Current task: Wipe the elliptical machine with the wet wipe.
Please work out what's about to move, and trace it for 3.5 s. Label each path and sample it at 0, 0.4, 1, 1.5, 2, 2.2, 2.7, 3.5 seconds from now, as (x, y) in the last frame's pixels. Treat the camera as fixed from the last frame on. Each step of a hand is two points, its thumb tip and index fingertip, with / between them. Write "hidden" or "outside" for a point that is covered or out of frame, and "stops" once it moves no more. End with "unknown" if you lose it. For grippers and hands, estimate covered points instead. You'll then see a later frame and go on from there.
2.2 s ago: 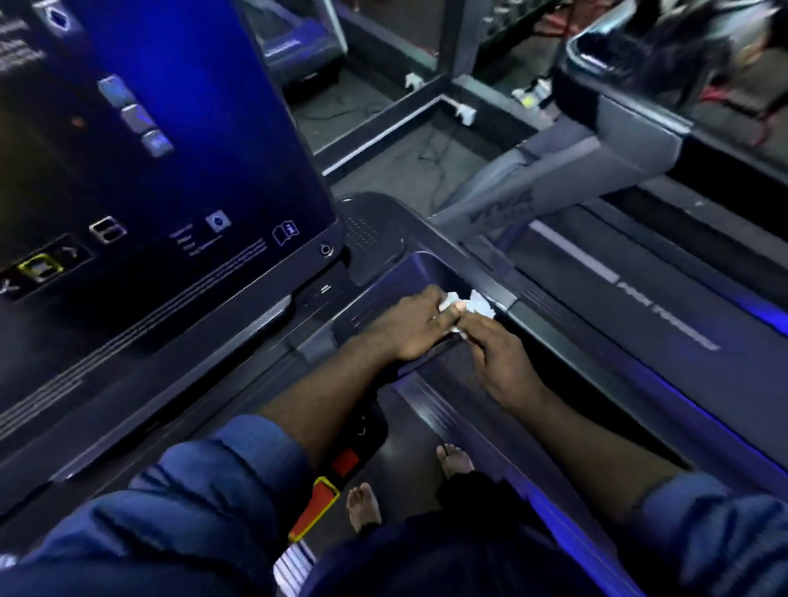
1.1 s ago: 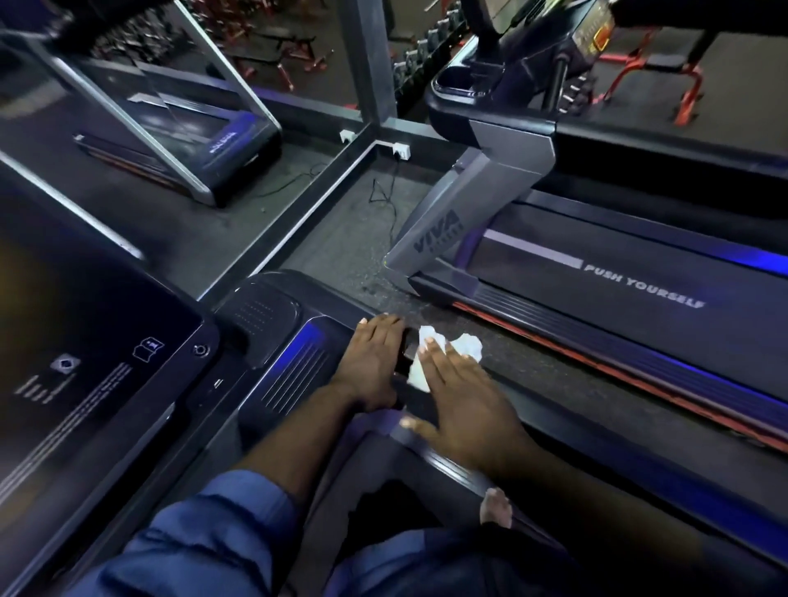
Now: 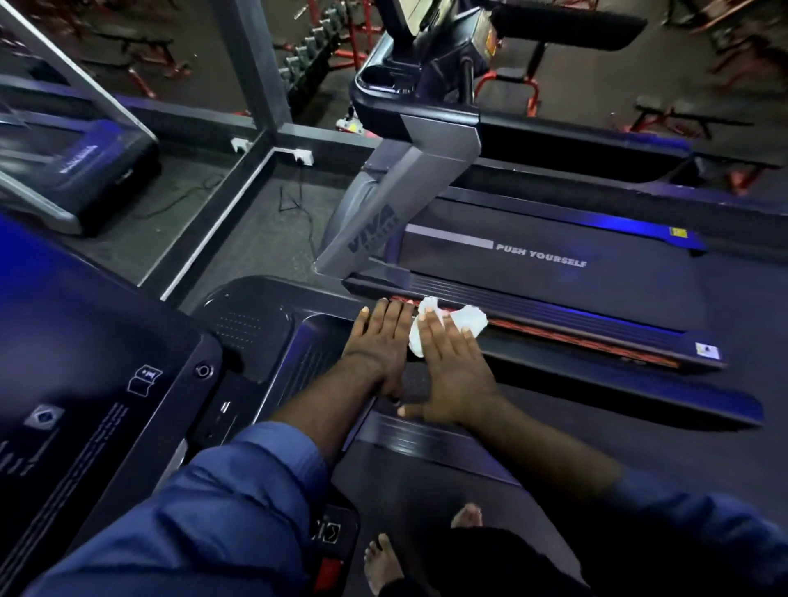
white wet wipe: (445, 325) (484, 329) (496, 338) (562, 354) (610, 371) (607, 375) (658, 384) (727, 388)
left hand: (396, 392)/(402, 298) (396, 392)/(403, 299) (453, 344)/(418, 301) (475, 349)/(443, 314) (490, 369)/(465, 314) (498, 384)/(475, 316) (522, 395)/(492, 320) (622, 355)/(566, 359)
right hand: (400, 409)/(429, 315) (424, 403)/(467, 312) (450, 423)/(494, 325) (503, 437)/(555, 336) (517, 438)/(595, 351) (540, 460)/(611, 364) (583, 447)/(641, 367) (686, 432)/(699, 373)

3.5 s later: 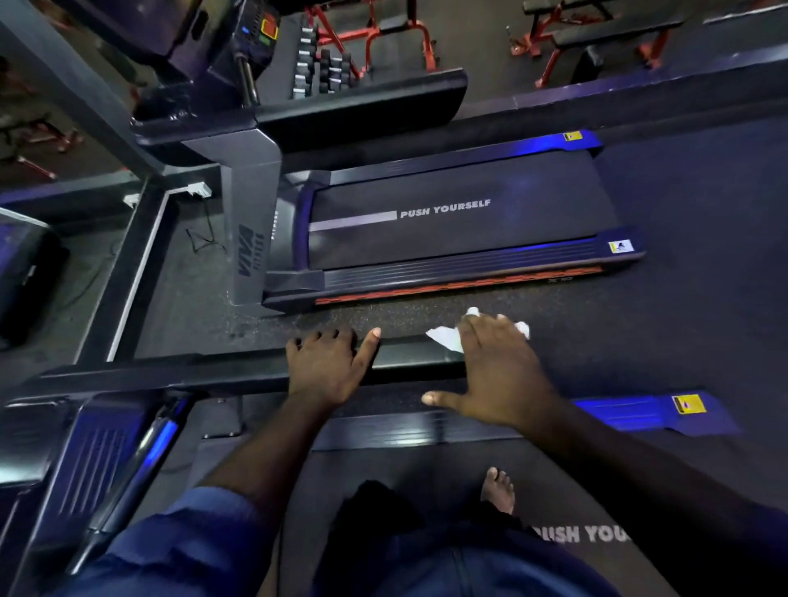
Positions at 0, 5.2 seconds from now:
left hand: (376, 333)/(350, 348) (186, 343)/(198, 335)

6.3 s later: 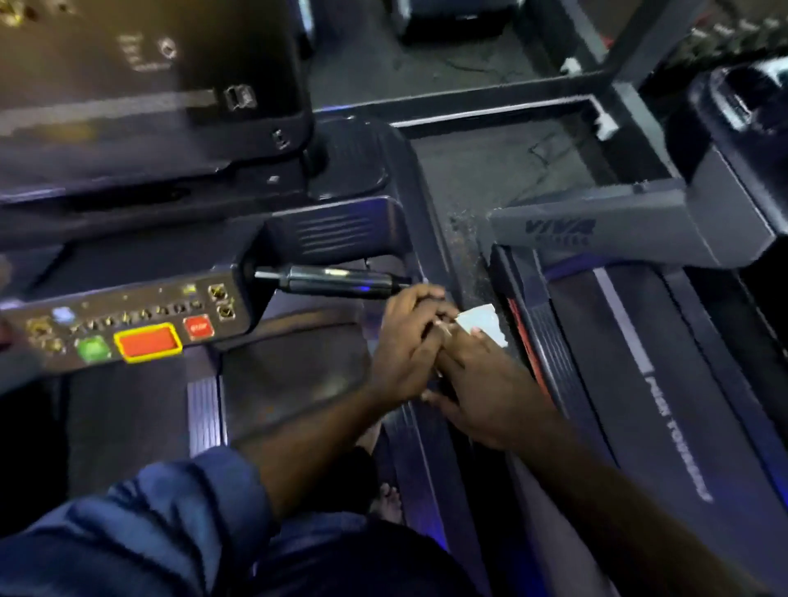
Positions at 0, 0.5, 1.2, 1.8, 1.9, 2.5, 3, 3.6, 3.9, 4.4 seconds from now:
white wet wipe: (479, 327) (433, 356) (429, 328) (431, 336) (435, 361) (460, 437) (477, 505) outside outside outside
left hand: (437, 330)/(447, 318) (364, 376)/(415, 375) (378, 389)/(424, 385) (380, 399)/(431, 399) (384, 406)/(439, 408) (412, 468)/(475, 480) (421, 542)/(482, 551) outside outside outside
right hand: (422, 388)/(425, 341) (432, 435)/(425, 402) (423, 392)/(429, 348) (419, 397)/(418, 349) (428, 436)/(428, 387) (450, 518)/(446, 463) (468, 593)/(456, 523) outside outside outside

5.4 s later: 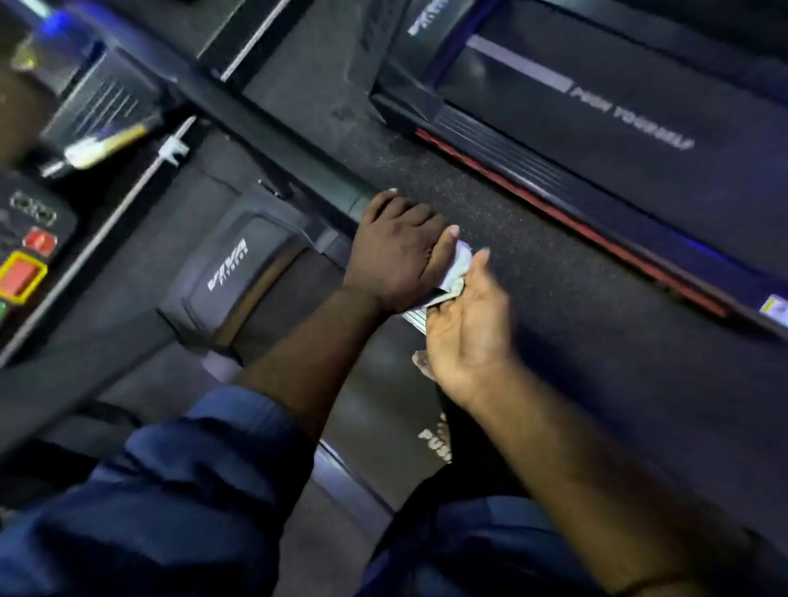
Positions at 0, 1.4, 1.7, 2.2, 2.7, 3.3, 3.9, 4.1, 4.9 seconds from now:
white wet wipe: (453, 271) (402, 200) (321, 153) (207, 78) (177, 49) (79, 103) outside outside outside
left hand: (447, 226)/(435, 241) (381, 195)/(378, 171) (263, 128)/(244, 105) (205, 104)/(161, 75) (159, 145)/(123, 109) (57, 188)/(61, 172) outside outside outside
right hand: (478, 239)/(435, 242) (379, 127)/(391, 210) (292, 76)/(320, 181) (192, 46)/(201, 110) (169, 36)/(155, 42) (62, 70)/(60, 84) outside outside outside

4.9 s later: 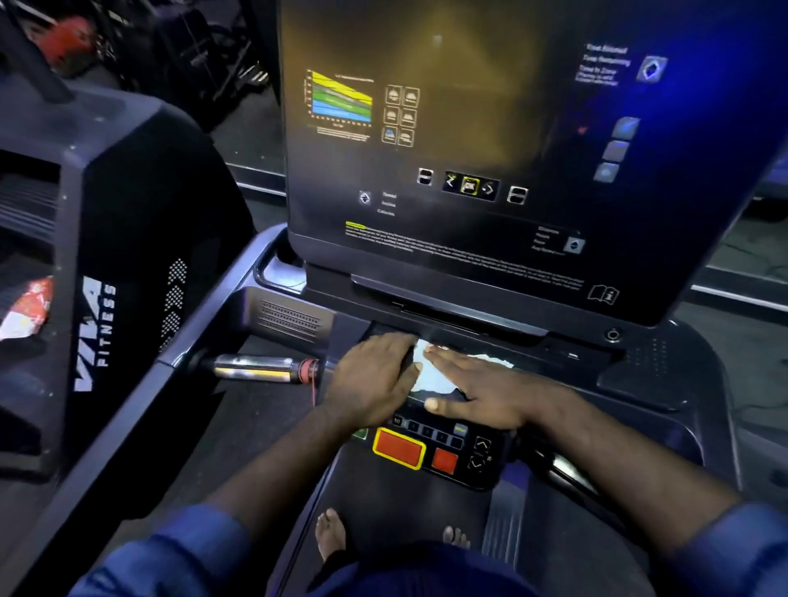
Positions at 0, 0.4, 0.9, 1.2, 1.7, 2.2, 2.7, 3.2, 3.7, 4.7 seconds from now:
white wet wipe: (448, 369) (363, 352) (331, 344) (338, 334) (361, 352) (480, 402) (490, 398) (362, 356) (293, 294) (159, 353)
left hand: (416, 364)/(414, 343) (321, 328)/(322, 331) (318, 357)/(316, 356) (320, 350)/(319, 352) (328, 339)/(321, 354) (426, 365)/(405, 355) (424, 367)/(396, 358) (317, 362)/(315, 355) (219, 340)/(223, 344) (129, 340)/(163, 361)
right hand: (429, 405)/(427, 347) (334, 378)/(356, 329) (321, 360)/(322, 334) (320, 342)/(330, 317) (309, 368)/(366, 338) (451, 425)/(495, 388) (467, 405)/(496, 379) (346, 371)/(359, 339) (285, 291)/(288, 300) (154, 357)/(162, 357)

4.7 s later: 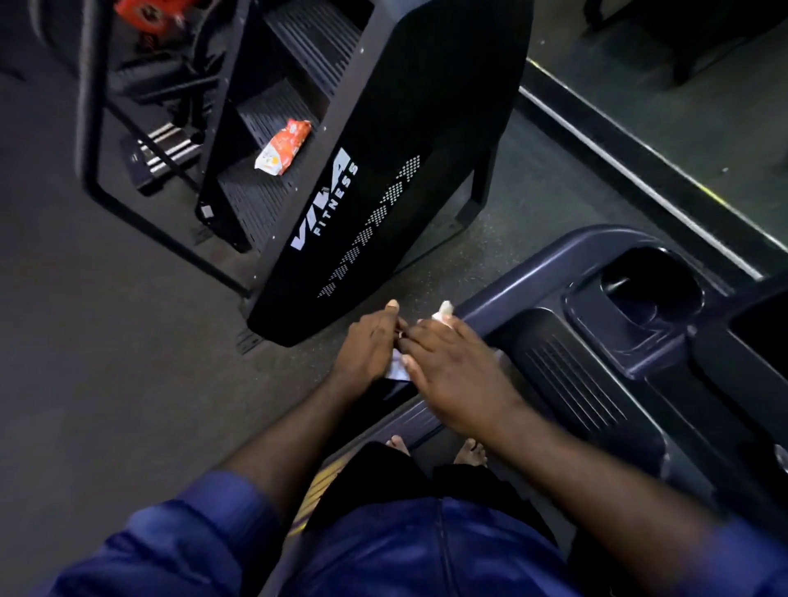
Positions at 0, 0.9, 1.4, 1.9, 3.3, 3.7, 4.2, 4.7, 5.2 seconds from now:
white wet wipe: (419, 341) (430, 324) (454, 318) (536, 262) (597, 237) (573, 253) (605, 235) (624, 283) (632, 292)
left hand: (393, 302)/(410, 336) (406, 294)/(424, 328) (428, 309)/(443, 335) (453, 342)/(444, 327) (493, 340)/(494, 276) (491, 342)/(490, 284) (498, 344)/(493, 276) stops
right hand: (416, 349)/(416, 339) (422, 332)/(433, 339) (450, 331)/(448, 310) (511, 275)/(529, 248) (544, 245)/(608, 226) (495, 259)/(573, 238) (524, 250)/(611, 238) (568, 247)/(599, 299) (576, 277)/(616, 291)

